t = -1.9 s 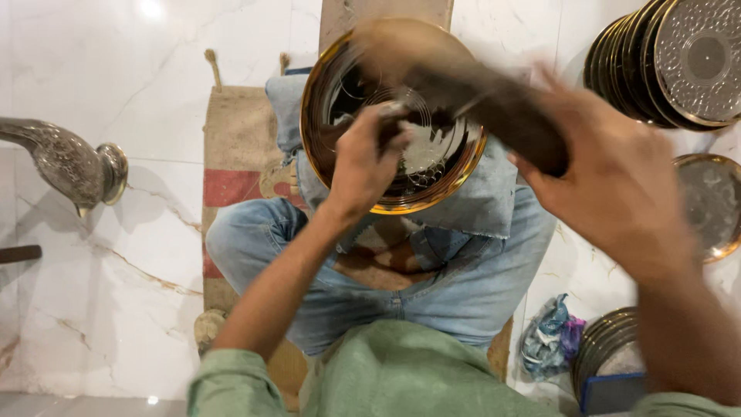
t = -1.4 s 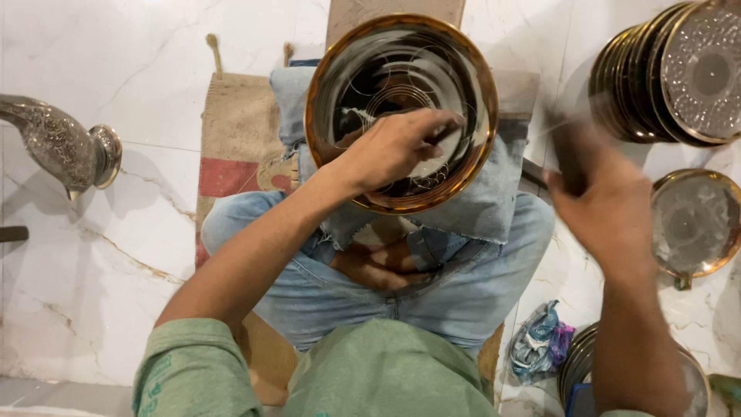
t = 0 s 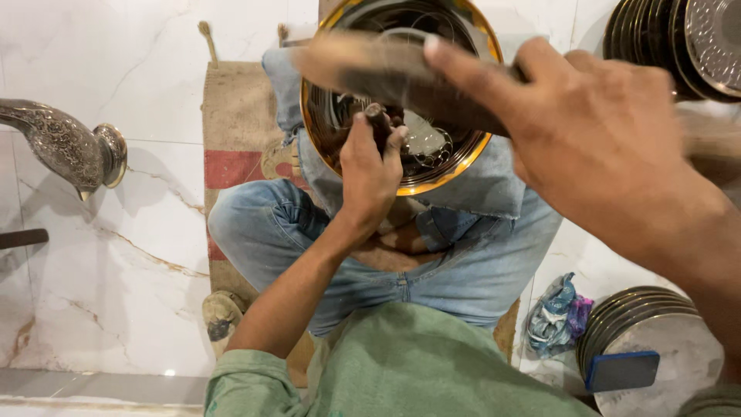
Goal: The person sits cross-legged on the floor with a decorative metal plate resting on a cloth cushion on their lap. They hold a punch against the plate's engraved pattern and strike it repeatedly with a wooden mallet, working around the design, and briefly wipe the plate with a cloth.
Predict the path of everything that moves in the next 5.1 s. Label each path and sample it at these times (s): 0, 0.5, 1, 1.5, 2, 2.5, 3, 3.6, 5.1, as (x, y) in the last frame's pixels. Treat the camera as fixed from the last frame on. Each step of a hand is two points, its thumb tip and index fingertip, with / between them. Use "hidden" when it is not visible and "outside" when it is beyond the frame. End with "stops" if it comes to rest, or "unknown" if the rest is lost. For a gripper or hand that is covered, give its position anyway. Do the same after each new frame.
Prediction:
wooden mallet stick: (498, 98) (626, 89) (606, 132) (569, 184) (510, 110) (576, 86) (545, 146) (565, 208) (559, 149)
metal punch: (379, 123) (426, 105) (459, 119) (463, 138) (397, 121) (423, 110) (446, 123) (460, 152) (441, 128)
left hand: (402, 129)/(384, 117) (431, 128)/(431, 84) (444, 143)/(463, 109) (440, 153)/(473, 130) (407, 134)/(397, 114) (428, 136)/(425, 91) (441, 146)/(464, 108) (439, 168)/(473, 146) (439, 154)/(452, 113)
right hand: (533, 124)/(454, 62) (555, 133)/(601, 94) (550, 184)/(583, 143) (526, 208)/(573, 168) (528, 126)/(497, 34) (515, 133)/(582, 63) (553, 176)/(584, 126) (512, 230)/(558, 198) (560, 174)/(593, 123)

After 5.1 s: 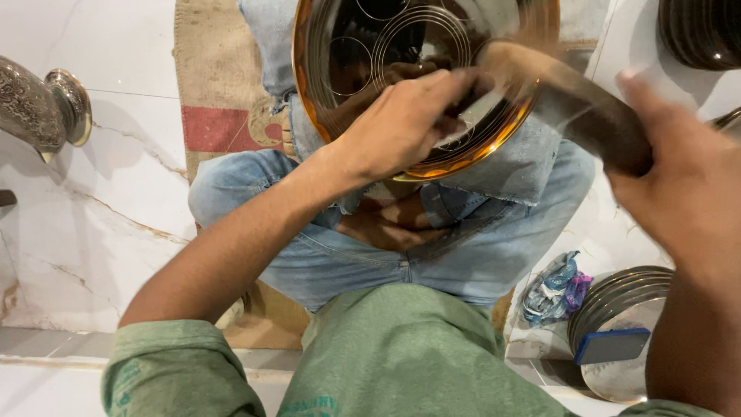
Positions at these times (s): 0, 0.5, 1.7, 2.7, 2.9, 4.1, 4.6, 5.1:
wooden mallet stick: (602, 125) (565, 234) (504, 93) (668, 165) (678, 80) (614, 161) (537, 71) (550, 63)
metal punch: (465, 95) (492, 163) (378, 138) (408, 96) (410, 95) (434, 88) (406, 99) (402, 102)
left hand: (460, 126)/(482, 76) (460, 172)/(510, 163) (402, 137)/(379, 127) (429, 119)/(409, 74) (424, 115)/(406, 70) (440, 121)/(446, 65) (411, 123)/(404, 87) (420, 123)/(408, 88)
right hand: (597, 155)/(652, 97) (519, 234)/(600, 214) (563, 119)/(491, 58) (560, 145)/(677, 82) (575, 115)/(640, 60) (556, 199)/(646, 169) (563, 114)/(559, 20) (569, 116)/(551, 29)

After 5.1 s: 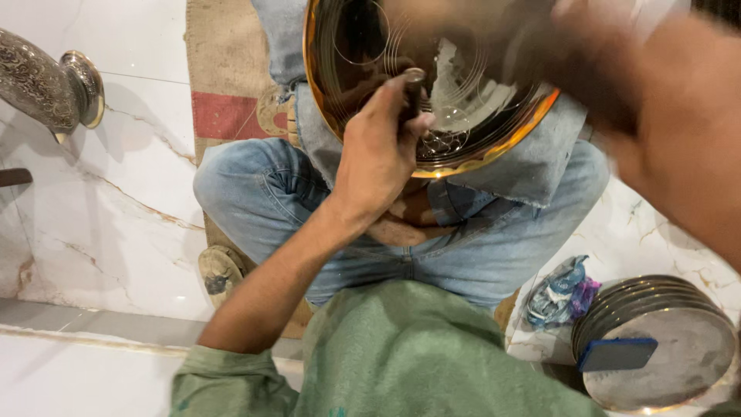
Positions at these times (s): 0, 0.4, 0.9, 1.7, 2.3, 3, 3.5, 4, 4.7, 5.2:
wooden mallet stick: (567, 58) (570, 163) (653, 175) (551, 57) (586, 142) (597, 112) (536, 42) (581, 62) (656, 156) (585, 74)
metal punch: (411, 95) (482, 122) (464, 100) (408, 96) (452, 104) (457, 105) (394, 107) (414, 98) (455, 87) (419, 101)
left hand: (429, 118)/(418, 81) (455, 143)/(499, 114) (434, 123)/(472, 78) (420, 121)/(408, 80) (437, 133)/(459, 91) (440, 130)/(466, 81) (419, 117)/(396, 89) (432, 118)/(420, 81) (462, 120)/(470, 70) (436, 120)/(422, 85)
right hand: (585, 115)/(570, 21) (564, 193)/(632, 149) (581, 196)/(687, 163) (585, 100)/(573, 27) (571, 171)/(624, 95) (609, 158)/(647, 100) (577, 85)/outside (594, 114)/(564, 44) (584, 210)/(669, 153) (615, 122)/(582, 52)

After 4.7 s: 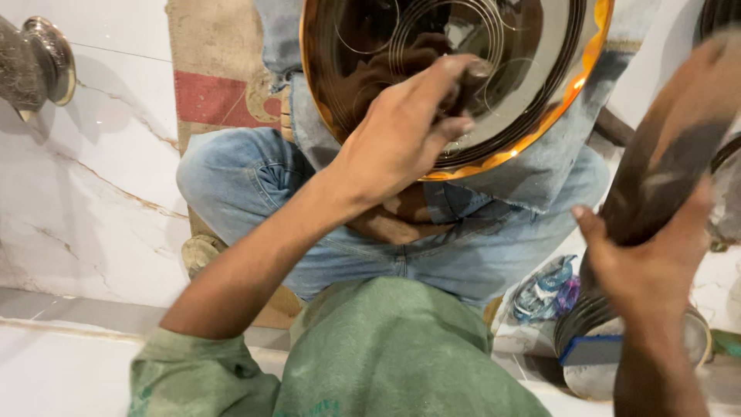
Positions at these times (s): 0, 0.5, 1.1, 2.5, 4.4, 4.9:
wooden mallet stick: (660, 168) (601, 82) (584, 97) (520, 213) (512, 217) (513, 206)
metal punch: (464, 88) (424, 99) (427, 103) (399, 206) (302, 95) (292, 119)
left hand: (469, 124)/(482, 71) (440, 120)/(428, 82) (445, 113)/(433, 80) (407, 220)/(414, 206) (322, 101)/(312, 83) (318, 119)/(295, 97)
right hand: (583, 218)/(674, 167) (628, 135)/(604, 60) (632, 145)/(602, 26) (454, 278)/(482, 264) unknown

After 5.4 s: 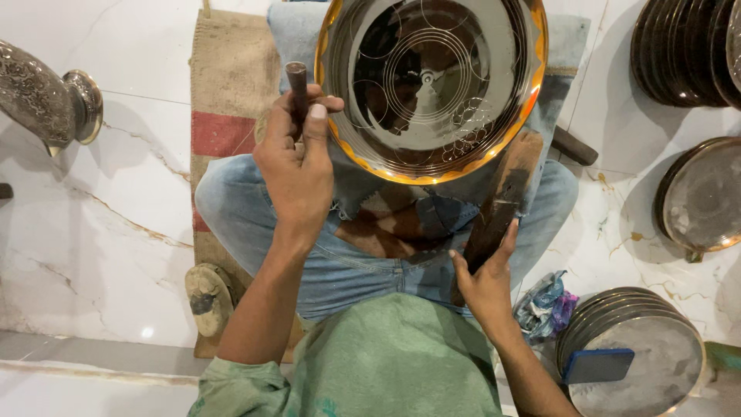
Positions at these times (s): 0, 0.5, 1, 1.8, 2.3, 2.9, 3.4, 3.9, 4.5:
wooden mallet stick: (499, 212) (497, 214) (497, 214) (571, 130) (463, 88) (439, 45) (555, 77) (596, 121) (552, 63)
metal punch: (299, 93) (332, 77) (360, 85) (382, 150) (384, 154) (382, 153) (430, 121) (416, 123) (420, 118)
left hand: (318, 109)/(317, 92) (347, 94)/(344, 76) (400, 100)/(377, 76) (413, 152)/(386, 144) (408, 152)/(391, 146) (414, 152)/(391, 144) (439, 140)/(436, 120) (444, 138)/(420, 103) (439, 134)/(424, 100)
right hand: (457, 255)/(521, 222) (456, 254)/(521, 223) (456, 252)/(516, 216) (525, 182)/(597, 107) (534, 105)/(443, 46) (531, 103)/(448, 35) (607, 132)/(557, 61) (584, 176)/(631, 101) (575, 121)/(537, 9)

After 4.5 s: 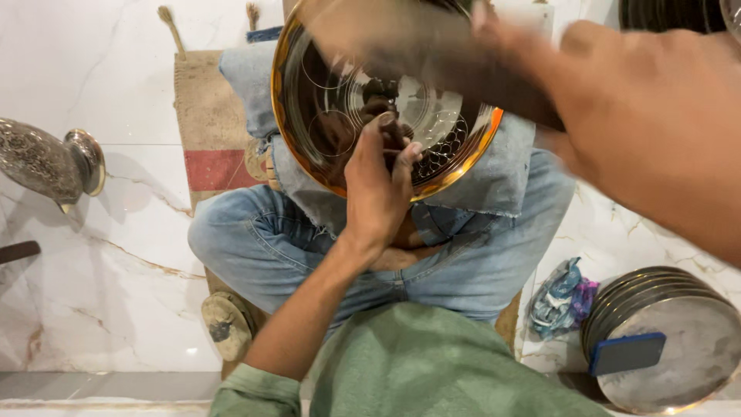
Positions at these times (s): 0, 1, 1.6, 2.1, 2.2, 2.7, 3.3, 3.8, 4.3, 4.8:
wooden mallet stick: (498, 75) (540, 237) (540, 237) (555, 200) (569, 190) (550, 157) (536, 73) (585, 123) (557, 213) (573, 165)
metal punch: (391, 133) (476, 178) (481, 151) (473, 142) (465, 142) (380, 118) (375, 123) (424, 111) (461, 116) (459, 122)
left hand: (413, 146)/(391, 116) (442, 188)/(486, 181) (452, 174)/(494, 148) (445, 164)/(483, 142) (442, 161)/(482, 136) (409, 125)/(385, 101) (401, 127)/(380, 106) (438, 131)/(443, 96) (443, 143)/(481, 108) (441, 146)/(474, 114)
right hand: (542, 124)/(478, 16) (510, 247)/(561, 229) (497, 251)/(572, 221) (517, 233)/(571, 184) (527, 221)/(592, 169) (531, 203)/(575, 122) (525, 93)/(450, 13) (559, 144)/(582, 51) (513, 234)/(577, 202) (538, 189)/(598, 135)

